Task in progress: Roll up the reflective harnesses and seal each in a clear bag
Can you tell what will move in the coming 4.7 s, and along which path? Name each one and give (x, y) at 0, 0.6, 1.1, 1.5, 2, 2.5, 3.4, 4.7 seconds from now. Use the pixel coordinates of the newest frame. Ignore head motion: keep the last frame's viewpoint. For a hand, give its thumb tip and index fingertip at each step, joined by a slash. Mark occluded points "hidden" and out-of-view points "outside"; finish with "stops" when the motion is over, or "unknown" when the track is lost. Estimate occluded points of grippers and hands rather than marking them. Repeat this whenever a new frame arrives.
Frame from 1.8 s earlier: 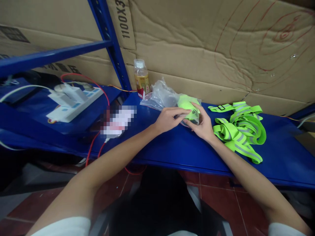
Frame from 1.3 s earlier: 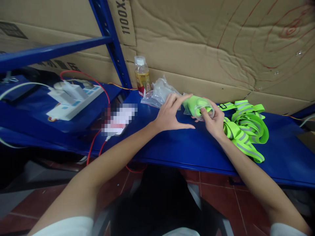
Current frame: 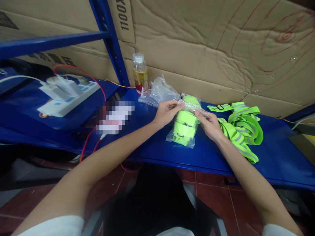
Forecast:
rolled reflective harness in a clear bag: (185, 127) (184, 128) (183, 127) (184, 128) (193, 135) (197, 138) (197, 139) (194, 144)
left hand: (186, 105)/(184, 108) (184, 104)/(183, 105) (182, 103)/(180, 104) (184, 105)/(182, 106) (186, 114)/(183, 117) (184, 124)/(184, 122) (188, 122)/(186, 122) (193, 120)/(187, 125)
right hand: (195, 113)/(191, 112) (198, 110)/(194, 111) (197, 110)/(196, 111) (198, 111)/(197, 113) (197, 111)/(197, 113) (194, 115)/(194, 115) (193, 116)/(192, 116) (191, 118)/(190, 119)

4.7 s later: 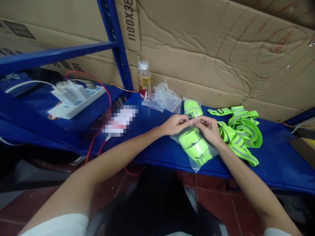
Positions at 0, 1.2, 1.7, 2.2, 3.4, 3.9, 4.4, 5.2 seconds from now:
rolled reflective harness in a clear bag: (195, 146) (187, 133) (178, 136) (190, 105) stops
neon reflective harness with black buckle: (236, 127) (236, 127) (236, 127) (236, 127) (233, 124) (235, 120) (216, 106) (195, 120)
left hand: (194, 123)/(188, 128) (185, 109)/(179, 115) (184, 108)/(178, 113) (169, 108)/(172, 102) (161, 97)/(162, 99) (169, 105)/(170, 105) (180, 116)/(183, 101) (190, 115)/(183, 125)
right hand: (192, 121)/(191, 122) (190, 128)/(186, 126) (188, 136)/(182, 126) unknown

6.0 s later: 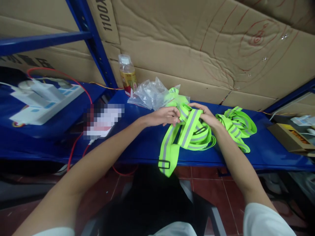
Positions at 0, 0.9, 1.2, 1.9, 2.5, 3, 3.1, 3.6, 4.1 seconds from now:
neon reflective harness with black buckle: (186, 131) (180, 130) (175, 130) (179, 146) (176, 143) (178, 141) (178, 140) (184, 138) (179, 134)
left hand: (178, 127)/(181, 119) (176, 117)/(178, 103) (167, 102)/(169, 97) (172, 119)/(177, 117) (161, 123)/(166, 123) (165, 115)/(166, 118) (164, 113)/(166, 115) (161, 129)/(163, 126) (150, 106)/(154, 110)
right hand: (189, 113)/(187, 108) (196, 107)/(192, 112) (219, 140)/(199, 122) (181, 122)/(185, 131) (184, 134)/(183, 130) (191, 135)/(181, 124) (192, 138)/(184, 133) (205, 120)/(204, 120) (211, 122)/(210, 124)

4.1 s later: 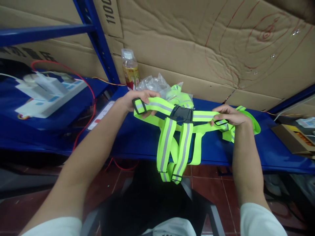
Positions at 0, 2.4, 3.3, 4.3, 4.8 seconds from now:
neon reflective harness with black buckle: (180, 131) (177, 134) (176, 126) (179, 118) (181, 117)
left hand: (151, 102)/(155, 106) (151, 112)/(143, 111) (150, 96)/(146, 94) (151, 84)/(133, 73) (154, 81)/(144, 76)

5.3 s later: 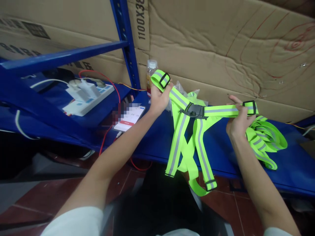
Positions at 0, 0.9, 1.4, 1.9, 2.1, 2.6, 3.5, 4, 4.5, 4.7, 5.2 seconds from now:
neon reflective harness with black buckle: (192, 128) (189, 138) (190, 141) (189, 142) (188, 143) (187, 145) (190, 144) (192, 137) (190, 136) (190, 136) (191, 138)
left hand: (176, 81)/(171, 85) (194, 125)/(191, 113) (191, 133)/(198, 121) (189, 130)/(196, 123) (190, 131)/(194, 129) (197, 133)/(190, 129) (190, 125)/(184, 125) (190, 120)/(191, 115) (185, 121)/(184, 120) (187, 121)/(188, 115) (187, 123)/(187, 119)
right hand: (231, 96)/(226, 99) (216, 105)/(211, 115) (199, 123)/(205, 122) (201, 130)/(201, 127) (200, 132)/(201, 127) (200, 134)/(194, 131) (196, 135)/(199, 133) (199, 124)/(202, 124) (196, 125)/(195, 118) (195, 125)/(195, 114) (194, 124)/(196, 121)

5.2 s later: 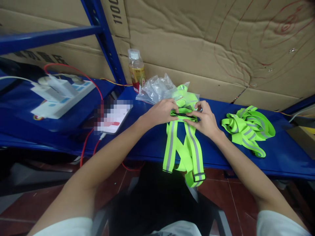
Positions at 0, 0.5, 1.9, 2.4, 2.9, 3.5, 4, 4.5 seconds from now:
left hand: (177, 119)/(177, 115) (179, 116)/(181, 113) (181, 118)/(178, 113) (178, 117)/(177, 114) (171, 121)/(175, 122) (172, 119)/(176, 120) (174, 122)/(176, 120) (173, 122)/(176, 118)
right hand: (185, 119)/(187, 116) (185, 119)/(188, 115) (189, 121)/(192, 117) (189, 120)/(190, 112) (189, 122)/(190, 119) (188, 129)/(193, 122) (189, 126)/(192, 125) (189, 130)/(190, 110)

